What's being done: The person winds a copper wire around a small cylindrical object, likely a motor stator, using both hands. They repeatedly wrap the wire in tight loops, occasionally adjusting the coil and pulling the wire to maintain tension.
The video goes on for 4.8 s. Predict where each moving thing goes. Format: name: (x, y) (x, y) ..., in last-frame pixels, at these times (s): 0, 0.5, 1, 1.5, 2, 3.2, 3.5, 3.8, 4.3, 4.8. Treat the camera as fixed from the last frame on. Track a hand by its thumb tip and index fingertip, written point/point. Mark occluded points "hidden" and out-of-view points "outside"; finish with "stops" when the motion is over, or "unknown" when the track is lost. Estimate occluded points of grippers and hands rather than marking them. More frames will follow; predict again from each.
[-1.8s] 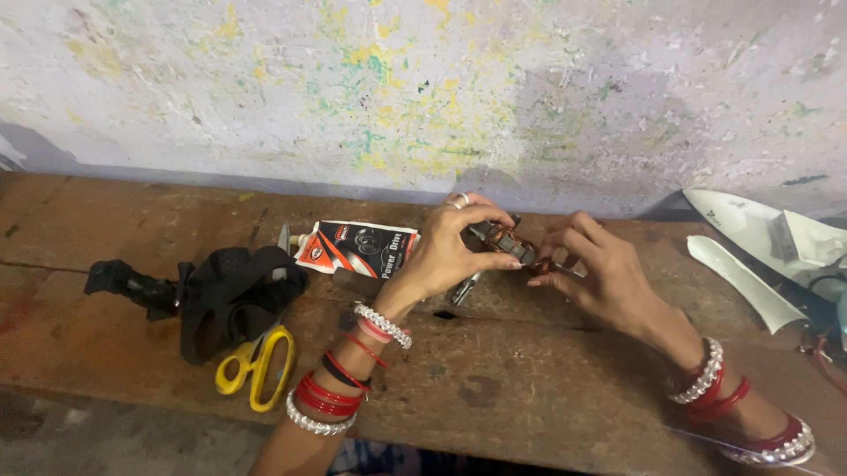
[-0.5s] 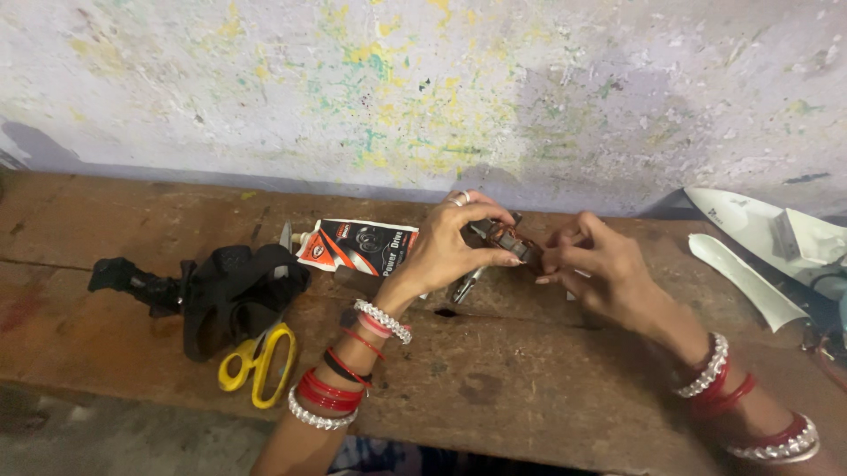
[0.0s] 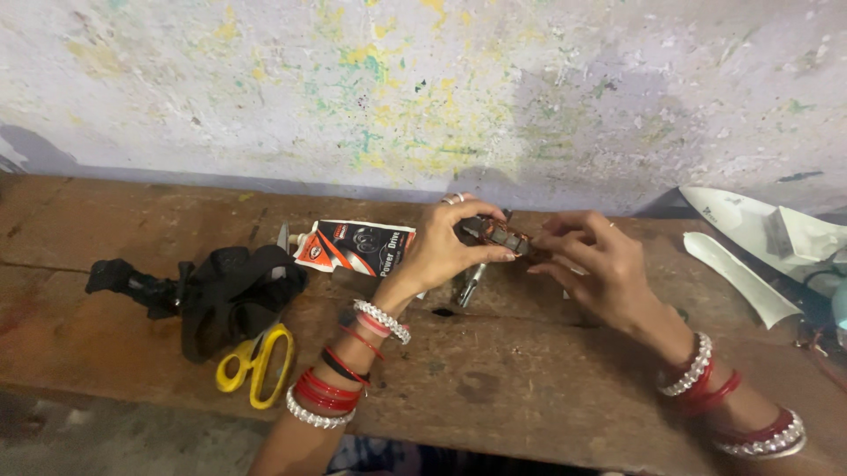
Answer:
copper wire coil: (537, 253) (543, 255) (550, 249) (558, 254) (553, 249) (559, 258) (560, 247) (537, 235) (517, 237) (513, 228)
left hand: (508, 258)/(500, 221) (510, 258)/(500, 219) (506, 256)/(497, 220) (504, 253)/(493, 219) (507, 256)/(498, 221) (510, 259)/(503, 219) (507, 256)/(499, 220) (494, 239)/(474, 230) (497, 229)/(511, 220) (499, 220)/(494, 222)
right hand: (539, 267)/(540, 239) (556, 252)/(555, 253) (534, 291)/(536, 218) (580, 256)/(575, 253) (531, 277)/(543, 228) (567, 238)/(563, 223) (576, 224)/(570, 220) (562, 240)/(555, 222) (558, 274)/(530, 231) (529, 260)/(541, 240)

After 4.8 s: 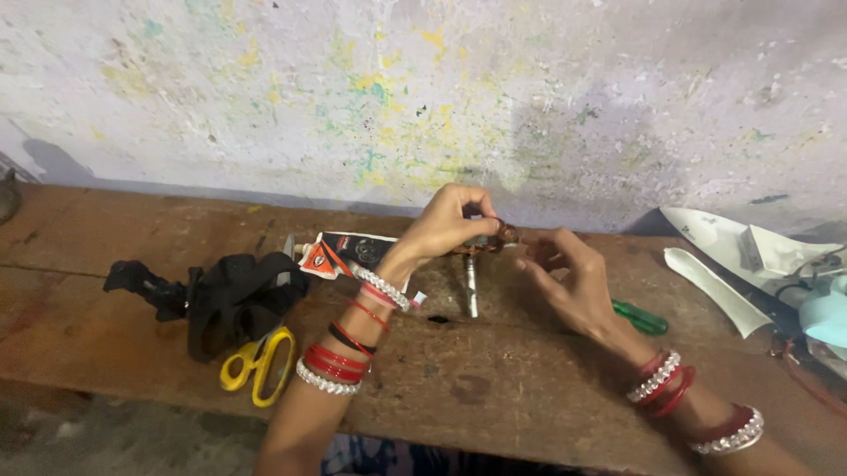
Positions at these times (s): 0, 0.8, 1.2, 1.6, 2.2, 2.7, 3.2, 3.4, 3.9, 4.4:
metal motor stator with shaft: (487, 238) (489, 243) (485, 246) (484, 250) (483, 254) (481, 256) (479, 256) (480, 258) (480, 254) (482, 243)
copper wire coil: (507, 233) (520, 211) (519, 220) (519, 219) (513, 230) (516, 232) (512, 242) (514, 242) (507, 236) (520, 220)
left hand: (495, 225)/(490, 227) (503, 216)/(502, 219) (492, 218)/(498, 220) (504, 219)/(504, 219) (505, 226)/(510, 212) (496, 245)/(497, 237) (494, 254)/(492, 247) (493, 253)/(491, 247) (497, 241)/(503, 226) (499, 252)/(498, 218)
right hand: (521, 261)/(532, 243) (528, 218)/(518, 219) (533, 227)/(520, 230) (527, 235)/(521, 223) (525, 236)/(511, 237) (538, 241)/(527, 211) (525, 237)/(517, 238) (530, 242)/(521, 242) (515, 246)/(516, 234) (525, 221)/(518, 228)

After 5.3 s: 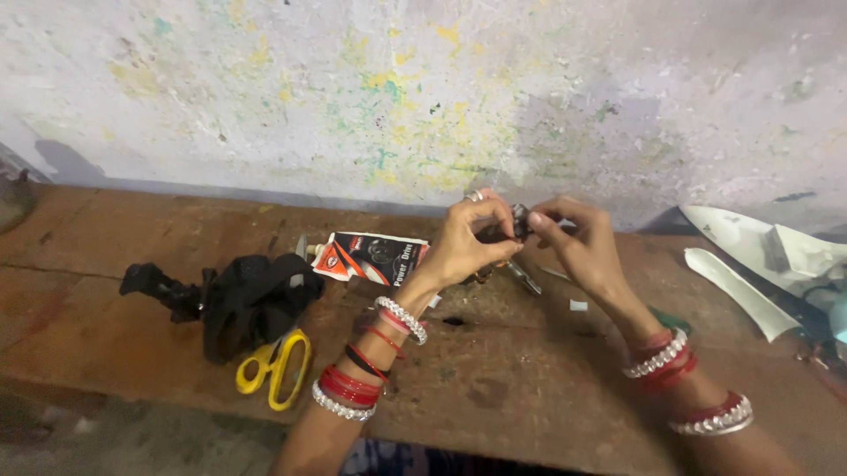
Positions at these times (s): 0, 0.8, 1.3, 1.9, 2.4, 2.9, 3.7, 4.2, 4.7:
copper wire coil: (523, 226) (528, 234) (536, 239) (533, 227) (533, 215) (538, 211) (541, 210) (541, 201) (538, 204)
left hand: (520, 246)/(508, 236) (519, 254)/(506, 245) (520, 251)/(509, 239) (519, 230)/(523, 222) (522, 212)/(519, 203) (520, 221)/(521, 207) (508, 218)/(510, 219) (504, 210)/(504, 209) (506, 208)/(510, 202)
right hand: (535, 218)/(531, 219) (543, 237)/(541, 224) (553, 235)/(547, 237) (532, 246)/(531, 217) (513, 256)/(523, 210) (569, 216)/(556, 218) (533, 246)/(544, 223) (540, 228)/(538, 231) (525, 242)/(524, 216)

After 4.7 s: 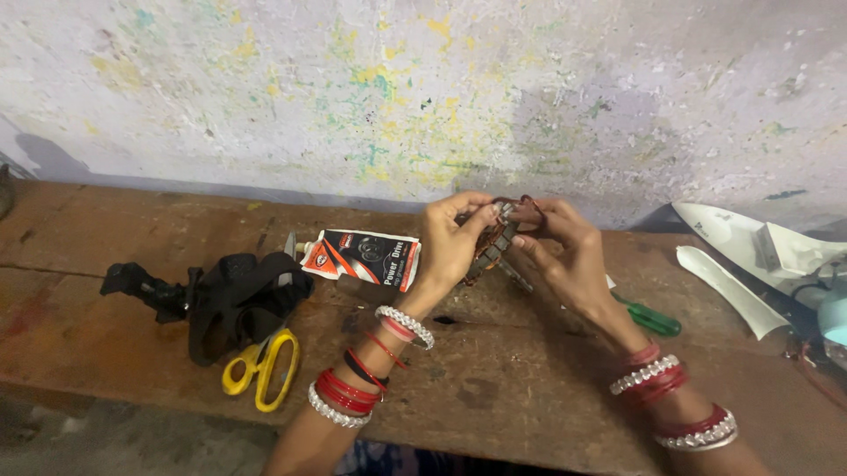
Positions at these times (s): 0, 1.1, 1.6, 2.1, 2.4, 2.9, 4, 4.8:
metal motor stator with shaft: (492, 243) (496, 236) (498, 235) (492, 241) (498, 226) (497, 238) stops
copper wire coil: (528, 204) (526, 193) (519, 189) (515, 199) (533, 179) (526, 180) stops
left hand: (496, 207)/(501, 201) (495, 213)/(494, 211) (510, 222)/(506, 214) (482, 213)/(493, 211) (514, 239)/(511, 204) (503, 216)/(505, 205) (501, 225)/(504, 222) (497, 210)/(502, 208)
right hand: (515, 242)/(514, 216) (528, 229)/(527, 223) (534, 217)/(531, 203) (522, 235)/(517, 207) (528, 228)/(525, 203) (522, 236)/(518, 201) (544, 217)/(546, 214) (526, 239)/(525, 222)

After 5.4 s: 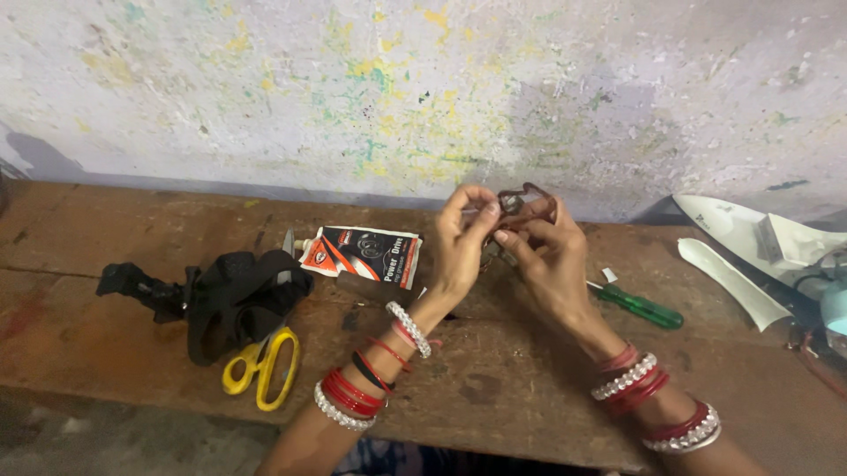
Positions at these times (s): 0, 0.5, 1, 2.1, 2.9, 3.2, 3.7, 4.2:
copper wire coil: (532, 192) (542, 172) (575, 171) (541, 164) (526, 137) (522, 139) (532, 138) (516, 146)
left hand: (495, 207)/(496, 204) (510, 219)/(515, 201) (512, 222)/(515, 195) (532, 175)/(535, 148) (508, 206)/(509, 212) (504, 203)/(507, 207) (515, 217)/(519, 205) (500, 206)/(511, 205)
right hand: (499, 237)/(503, 223) (553, 204)/(543, 215) (605, 184)/(595, 212) (531, 224)/(531, 223) (547, 211)/(538, 210) (533, 223)/(534, 217) stops

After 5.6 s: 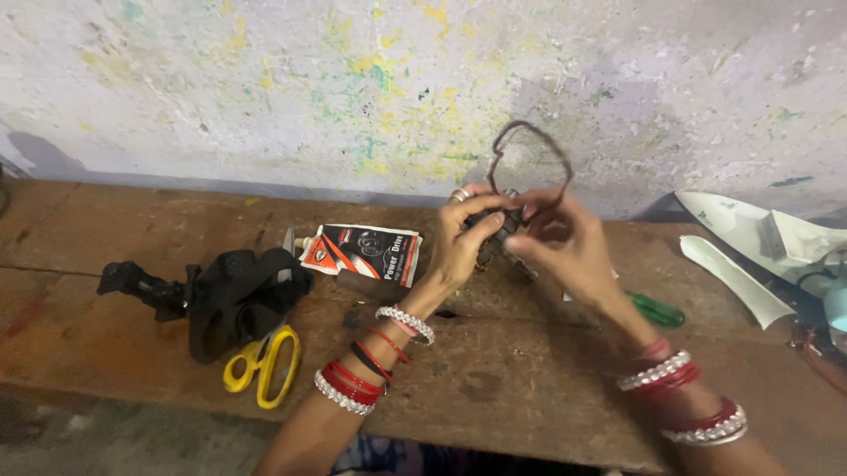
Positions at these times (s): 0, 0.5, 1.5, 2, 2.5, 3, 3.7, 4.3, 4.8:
copper wire coil: (532, 128) (551, 126) (547, 123) (545, 142) (544, 141) (554, 129) (549, 121) (541, 113) (542, 102)
right hand: (512, 243)/(523, 204) (555, 207)/(555, 207) (597, 183)/(592, 176) (542, 215)/(542, 213) (539, 208)/(539, 206) (540, 214)/(536, 214) (507, 235)/(503, 223) (507, 230)/(501, 224) (535, 218)/(529, 225)

